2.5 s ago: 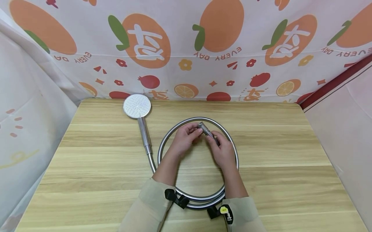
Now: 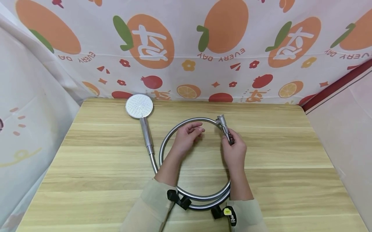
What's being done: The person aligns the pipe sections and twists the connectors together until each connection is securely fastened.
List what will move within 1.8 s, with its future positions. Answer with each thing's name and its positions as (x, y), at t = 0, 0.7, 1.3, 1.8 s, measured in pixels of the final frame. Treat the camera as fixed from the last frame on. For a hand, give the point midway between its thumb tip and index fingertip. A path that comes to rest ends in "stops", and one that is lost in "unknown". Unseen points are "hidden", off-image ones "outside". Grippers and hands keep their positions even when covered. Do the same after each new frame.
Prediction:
chrome hose connector fitting: (223, 124) (236, 127) stops
right hand: (216, 133) (228, 135) (227, 137) (228, 134)

